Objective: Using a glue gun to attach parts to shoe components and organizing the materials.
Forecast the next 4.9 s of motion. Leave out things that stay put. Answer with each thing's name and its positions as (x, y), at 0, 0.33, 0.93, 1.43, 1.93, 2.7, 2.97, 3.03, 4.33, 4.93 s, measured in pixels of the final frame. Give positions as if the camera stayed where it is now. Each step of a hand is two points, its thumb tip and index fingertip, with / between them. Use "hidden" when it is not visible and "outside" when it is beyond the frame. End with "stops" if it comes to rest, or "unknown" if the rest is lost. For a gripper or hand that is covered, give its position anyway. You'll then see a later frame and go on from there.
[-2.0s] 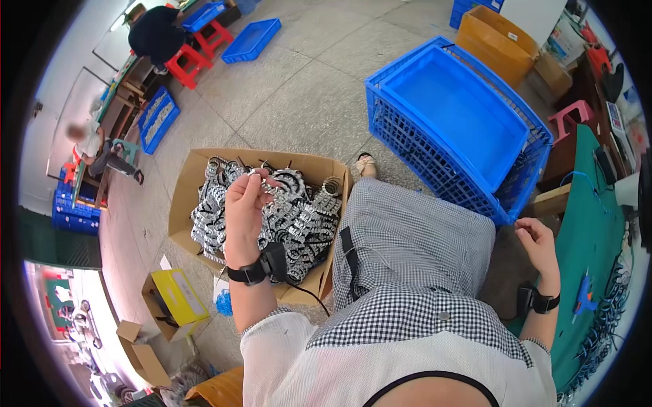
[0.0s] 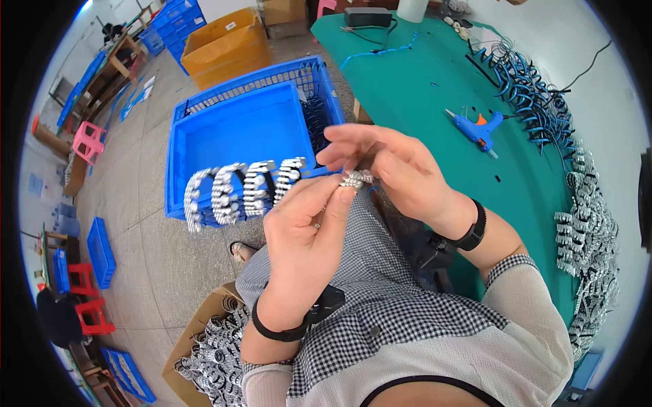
white beaded spiral strap: (257, 188) (296, 170) (291, 173) (295, 143) (326, 125) (290, 158) (308, 135) (312, 132) (307, 155) (452, 69)
blue hot glue gun: (476, 130) (476, 130) (476, 130) (476, 130) (476, 130) (458, 98) (480, 83) (490, 82) (519, 93) (503, 101)
left hand: (338, 188)/(337, 177) (363, 169)/(364, 156) (354, 171)/(355, 161) (337, 154)/(341, 143) (354, 138)/(360, 137) (320, 162)/(329, 158) (348, 146)/(357, 142) (354, 145)/(363, 141) (343, 158)/(351, 155) (496, 125)/(459, 67)
right hand: (365, 161)/(331, 129) (380, 167)/(374, 147) (369, 174)/(373, 162) (392, 160)/(390, 128) (492, 139)/(482, 124) (470, 117)/(474, 96) (471, 103)/(483, 77) (481, 106)/(493, 81) (527, 114)/(510, 93) (504, 128)/(492, 95)

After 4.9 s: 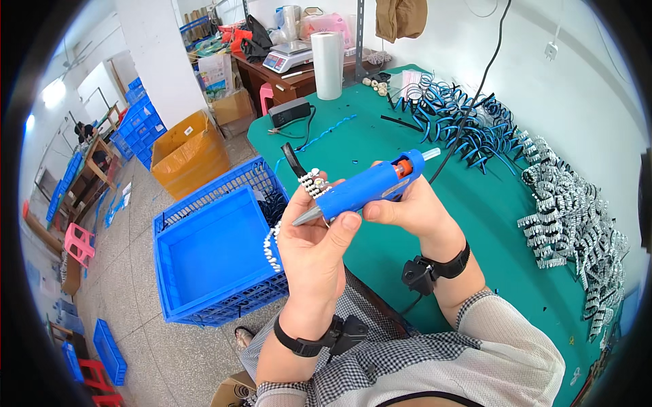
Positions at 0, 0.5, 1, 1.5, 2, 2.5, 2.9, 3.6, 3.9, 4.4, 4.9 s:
white beaded spiral strap: (308, 186) (307, 187) (296, 192) (295, 195) (290, 188) (260, 85) (284, 39) (292, 21) (298, 23) (303, 22) (305, 24)
blue hot glue gun: (369, 185) (364, 184) (362, 181) (360, 184) (329, 190) (282, 90) (302, 15) (300, 5) (307, 7) (313, 6) (319, 6)
left hand: (356, 217)/(321, 174) (352, 207)/(321, 175) (317, 213)/(307, 181) (322, 218)/(302, 188) (310, 213)/(299, 187) (266, 94)/(273, 89) (272, 16)/(279, 19) (277, 5)/(285, 9) (285, 7)/(292, 10) (292, 5)/(300, 10) (297, 5)/(304, 7)
right hand: (367, 215)/(360, 182) (363, 215)/(356, 184) (360, 210)/(353, 182) (350, 215)/(342, 183) (325, 214)/(327, 187) (291, 113)/(309, 93) outside outside outside stops

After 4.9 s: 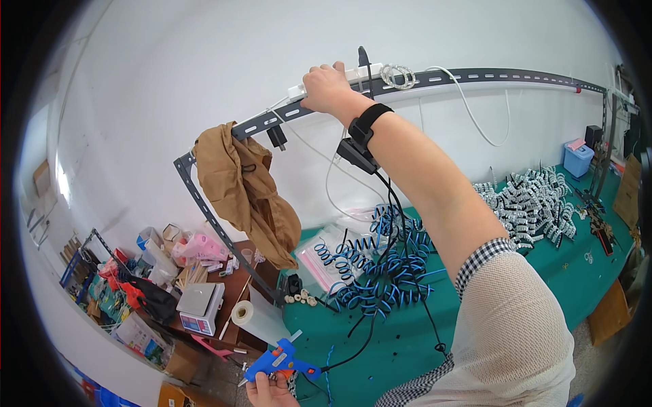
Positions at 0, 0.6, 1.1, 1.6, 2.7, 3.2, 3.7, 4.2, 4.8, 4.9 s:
white beaded spiral strap: (291, 385) (273, 380) (256, 374) (259, 394) (276, 390) outside outside outside outside outside
blue hot glue gun: (275, 360) (279, 359) (286, 368) (293, 387) (307, 382) (333, 372) (348, 404) outside (355, 397) (351, 396)
left hand: (261, 374)/(256, 361) (264, 371)/(261, 364) (275, 381)/(265, 372) (279, 401)/(273, 390) (299, 402)/(286, 386) outside/(290, 403) outside outside outside outside
right hand: (309, 103)/(312, 91) (306, 101)/(307, 86) (351, 330)/(344, 325) (322, 388)/(305, 372) (332, 392)/(311, 372) (344, 393)/(324, 378) outside outside outside/(337, 405) outside/(336, 402)

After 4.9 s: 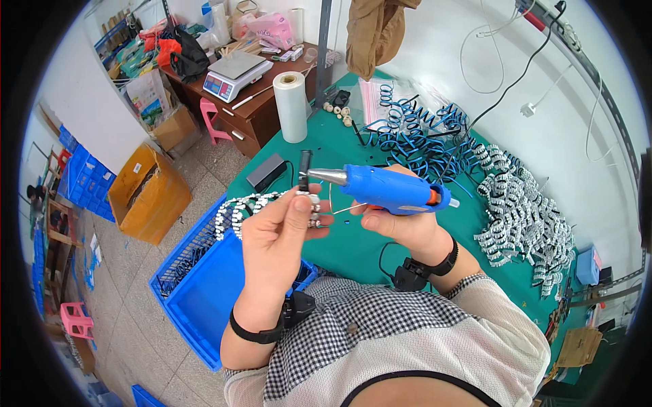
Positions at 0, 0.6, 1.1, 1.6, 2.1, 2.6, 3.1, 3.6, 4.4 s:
white beaded spiral strap: (260, 207) (266, 184) (273, 170) (277, 171) (287, 170) (310, 180) (337, 191) (316, 207) (314, 231)
blue hot glue gun: (392, 189) (373, 192) (373, 198) (373, 201) (376, 202) (364, 200) (363, 186) (364, 185) (388, 200)
left hand: (303, 197)/(317, 189) (293, 203)/(279, 177) (309, 196)/(290, 168) (308, 190)/(290, 164) (312, 191)/(293, 164) (293, 202)/(277, 177) (297, 210)/(288, 192) (277, 219)/(275, 207) (336, 246)/(332, 246)
right hand: (364, 225)/(367, 187) (357, 225)/(352, 189) (351, 224)/(355, 196) (352, 223)/(359, 197) (355, 226)/(361, 199) (365, 225)/(355, 189) (377, 203)/(351, 183) (369, 195)/(360, 194) (388, 207)/(389, 206)

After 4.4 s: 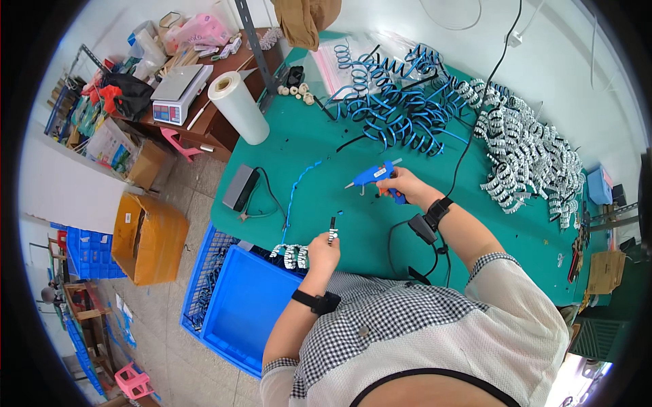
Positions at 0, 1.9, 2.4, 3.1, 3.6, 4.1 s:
white beaded spiral strap: (301, 255) (312, 247) (310, 242) (322, 226) (316, 229) (316, 229)
blue hot glue gun: (377, 176) (223, 93) (218, 90) stops
left hand: (336, 240)/(332, 240) (343, 223)/(339, 223) (340, 224)/(335, 212) (364, 222)/(364, 211) (289, 370)/(292, 368) (365, 402)/(366, 400)
right hand: (378, 185)/(380, 181) (225, 93)/(241, 81) (246, 144)/(234, 125) (316, 145)/(303, 140) (276, 334)/(263, 326) (235, 386)/(235, 378)

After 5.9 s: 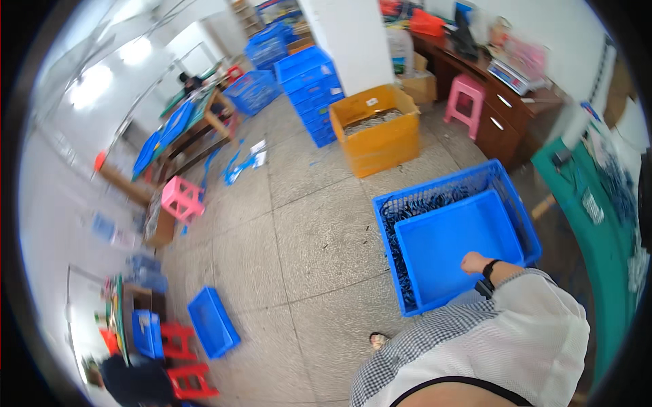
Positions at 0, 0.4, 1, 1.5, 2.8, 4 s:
left hand: (346, 390)/(344, 389) (288, 372)/(287, 368) (272, 298)/(271, 295) (260, 250)/(259, 248) (332, 130)/(331, 134) (369, 109)/(367, 114)
right hand: (468, 271)/(469, 273) (402, 284)/(406, 286) (414, 259)/(415, 262) (365, 204)/(369, 206) (430, 154)/(428, 156) (473, 49)/(472, 44)

